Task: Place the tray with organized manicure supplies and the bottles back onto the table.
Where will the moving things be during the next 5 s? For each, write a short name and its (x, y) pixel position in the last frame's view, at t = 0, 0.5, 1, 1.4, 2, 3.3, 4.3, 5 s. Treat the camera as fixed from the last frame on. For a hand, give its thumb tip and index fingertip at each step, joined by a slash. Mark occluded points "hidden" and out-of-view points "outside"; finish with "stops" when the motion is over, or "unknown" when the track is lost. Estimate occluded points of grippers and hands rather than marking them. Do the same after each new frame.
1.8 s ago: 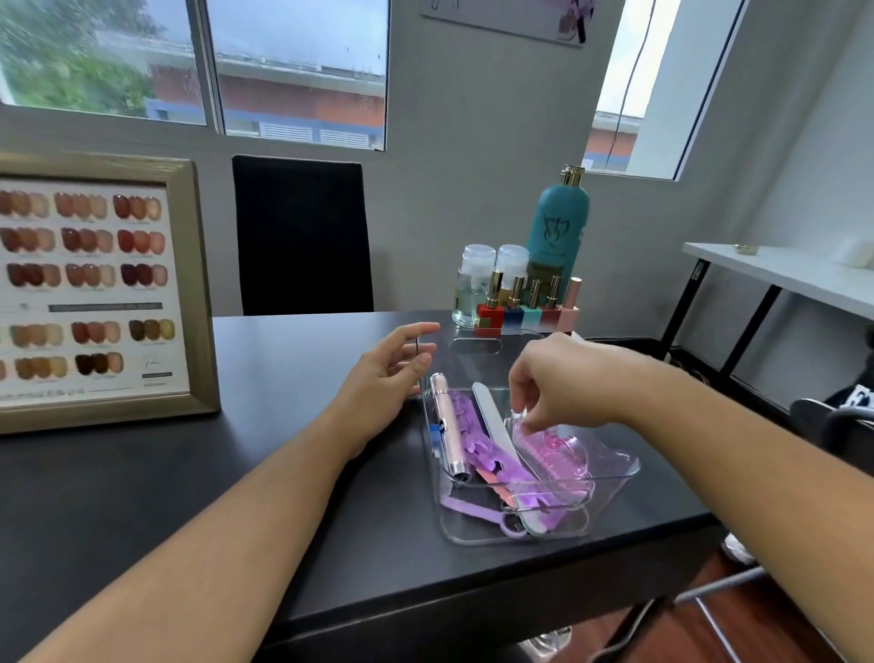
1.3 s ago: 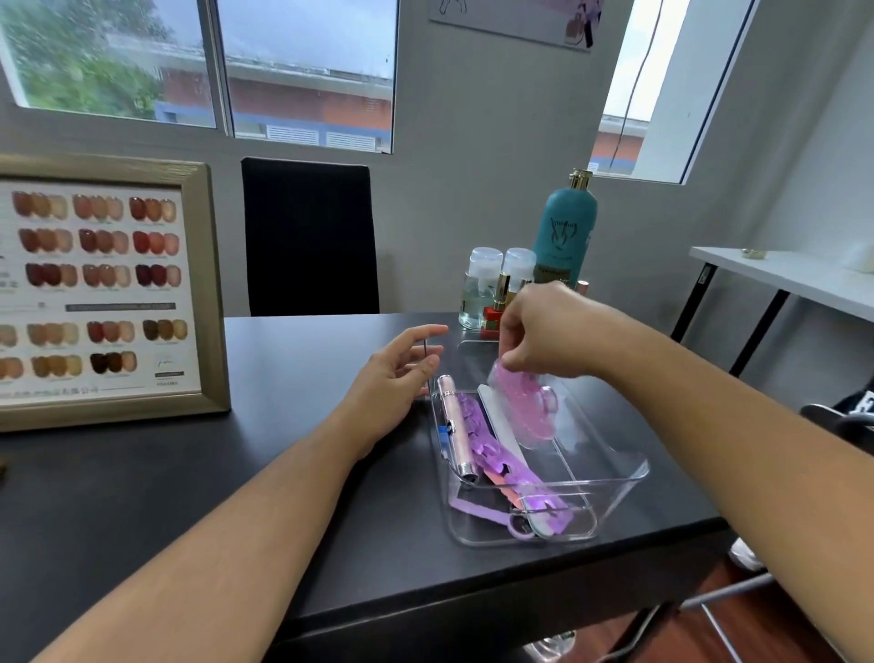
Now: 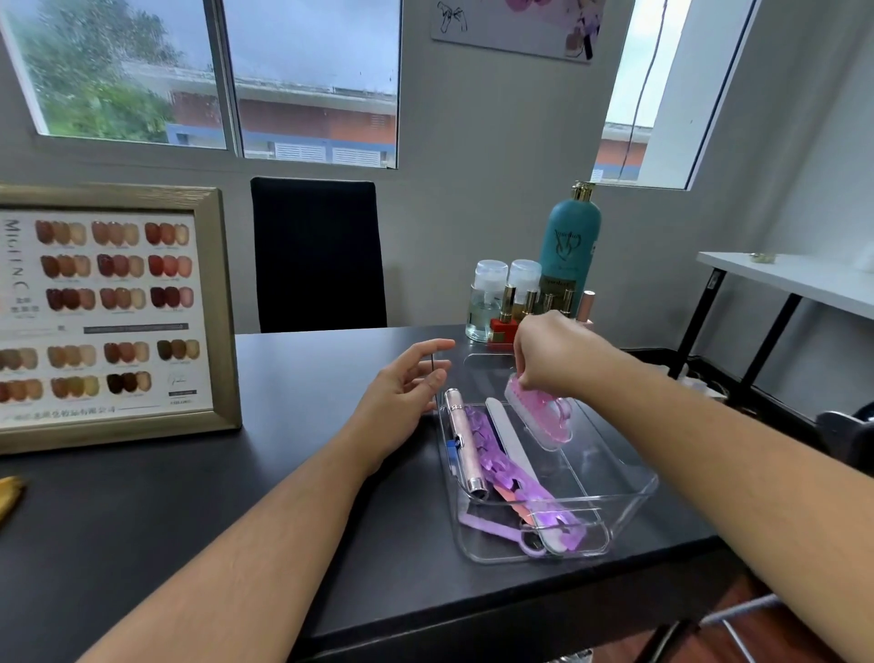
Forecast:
pink nail brush: (539, 411) (548, 431) (548, 431) (548, 431) (548, 431) (478, 379) (486, 400) (486, 400)
pale pink pen-shaped nail tool: (464, 443) (468, 451) (481, 471) stops
white nail file: (522, 469) (522, 469) (522, 469) (522, 469) (522, 469) (522, 469) (551, 485) (572, 487)
purple toe separator: (504, 470) (504, 470) (504, 470) (504, 470) (504, 470) (504, 470) (504, 470) (536, 479)
right hand: (522, 376)/(523, 369) (461, 425)/(444, 411) (469, 421)/(450, 402) (486, 401)/(464, 384) (514, 387)/(524, 375) (470, 366)/(454, 359) (521, 448)/(517, 428) (525, 494)/(555, 467)

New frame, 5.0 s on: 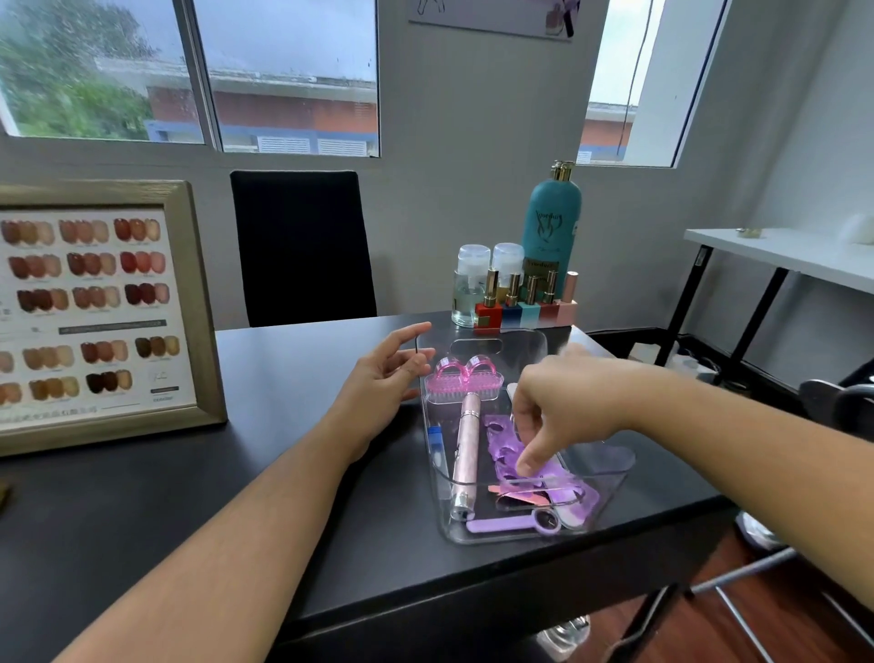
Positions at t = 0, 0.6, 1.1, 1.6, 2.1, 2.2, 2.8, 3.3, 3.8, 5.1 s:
pale pink pen-shaped nail tool: (466, 455) (466, 455) (466, 455) (466, 455) (466, 455) (465, 457) (462, 413) (516, 370) (511, 382) (526, 468)
purple toe separator: (561, 489) (516, 471) (516, 477) (519, 463) (519, 463) (519, 463) (519, 463) (519, 463) (519, 463) (511, 462)
right hand: (508, 472)/(538, 445) (485, 417)/(499, 412) (493, 431)/(514, 419) (489, 416)/(503, 396) (496, 437)/(488, 424) (478, 436)/(455, 429) (473, 417)/(448, 407) (497, 379)/(520, 375) (497, 386)/(518, 388) (504, 448)/(464, 443)

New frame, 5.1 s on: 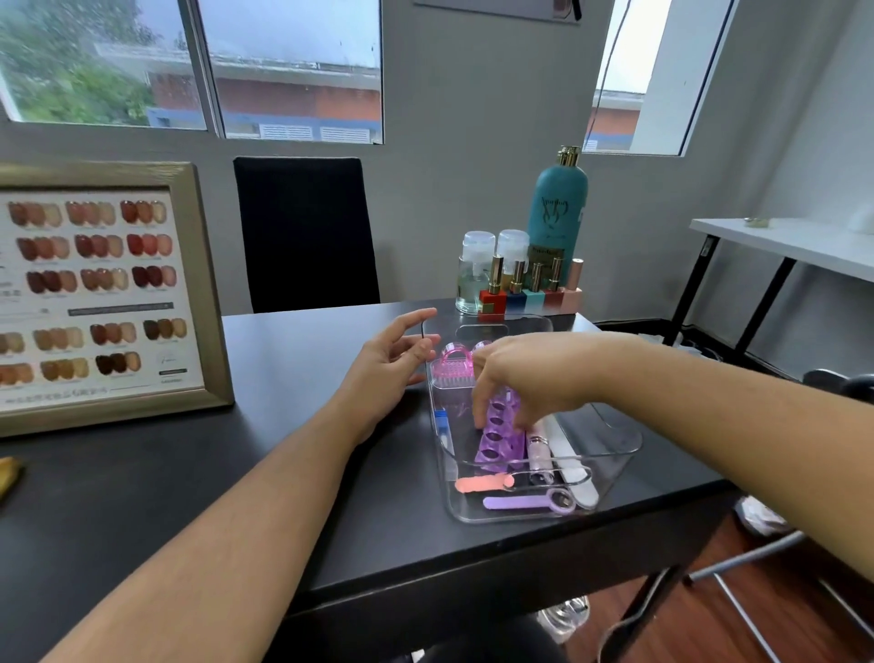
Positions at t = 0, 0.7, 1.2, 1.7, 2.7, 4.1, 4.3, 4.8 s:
purple toe separator: (496, 433) (475, 436) (477, 441) (466, 438) (462, 428) stops
purple toe separator: (515, 443) (496, 431) (502, 442) (502, 442) (502, 442) (491, 433) (498, 423) (488, 418)
small blue-capped tube: (444, 432) (444, 432) (444, 432) (444, 432) (436, 404) stops
right hand: (508, 431)/(468, 426) (491, 403)/(483, 409) (490, 410)/(479, 426) (458, 430)/(466, 416) (433, 437)/(441, 399) (480, 433)/(487, 425) (494, 426)/(500, 420) (510, 418)/(501, 408)

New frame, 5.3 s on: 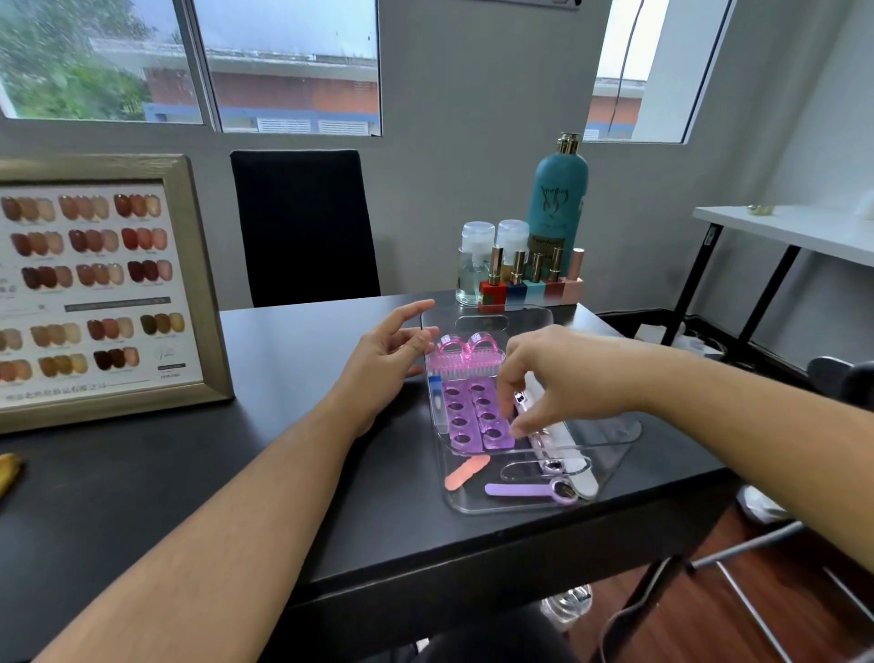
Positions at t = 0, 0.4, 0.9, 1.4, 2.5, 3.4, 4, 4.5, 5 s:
purple toe separator: (492, 413) (492, 413) (492, 413) (492, 413) hidden hidden (496, 430) (486, 419) (491, 412)
lavender ring-ended tool: (530, 489) (528, 492) (532, 480) (517, 478) (504, 497) (490, 471) stops
right hand: (501, 435)/(501, 419) (505, 503)/(528, 474) (504, 490)/(526, 457) (498, 482)/(516, 470) (475, 477)/(492, 453) (472, 479)/(487, 453) (476, 422)/(488, 413) (490, 442)/(498, 429) (529, 434)/(508, 420)

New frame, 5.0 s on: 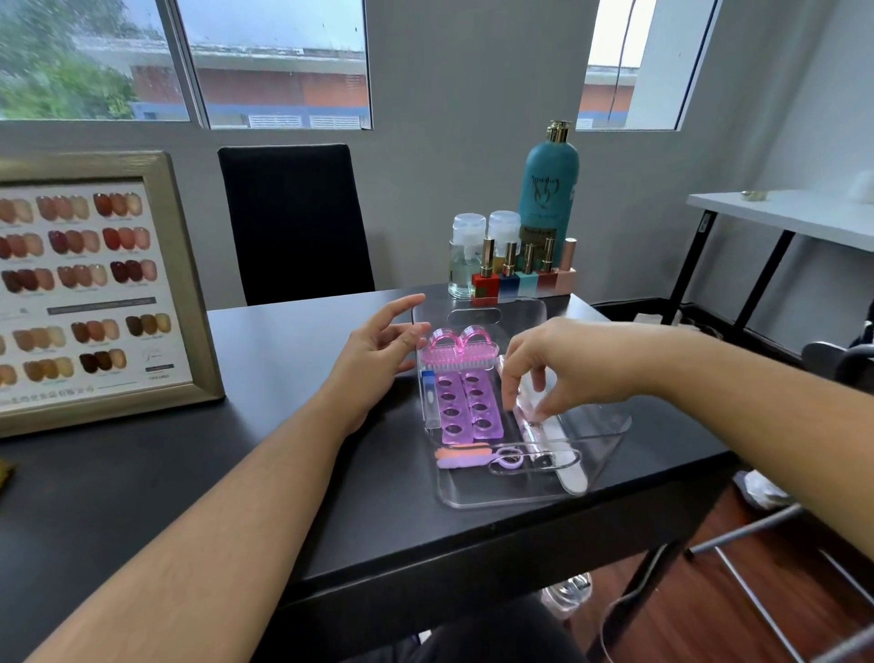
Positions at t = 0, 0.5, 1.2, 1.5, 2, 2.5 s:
clear plastic tray: (518, 413) (518, 413) (518, 413) (519, 409) (571, 364) (592, 330)
pink nail brush: (459, 350) (459, 350) (459, 350) (459, 350) (516, 315) (533, 291)
pale pink pen-shaped nail tool: (526, 420) (526, 412) (531, 412) (531, 412) (588, 359) (605, 322)
white nail file: (556, 440) (556, 440) (556, 440) (556, 440) (616, 366) (634, 328)
purple toe separator: (453, 407) (453, 407) (453, 407) (453, 407) (523, 357) (552, 331)
purple toe separator: (482, 405) (482, 405) (482, 405) (482, 405) (546, 357) (570, 329)
lavender ring-ended tool: (481, 461) (481, 461) (481, 461) (481, 461) (554, 392) (583, 357)
small coral-handled tool: (463, 452) (463, 452) (463, 452) (463, 452) (540, 389) (572, 354)
small blue-capped tube: (430, 396) (430, 396) (430, 396) (430, 396) (498, 350) hidden
left hand: (423, 324)/(426, 293) (423, 324)/(428, 293) (402, 351)/(400, 321) (455, 474)/(439, 369) (543, 397)/(504, 323) (602, 356)/(535, 301)
right hand: (522, 426)/(501, 412) (522, 410)/(507, 400) (607, 403)/(570, 343) (580, 496)/(565, 357) (639, 398)/(613, 328) (642, 356)/(633, 303)

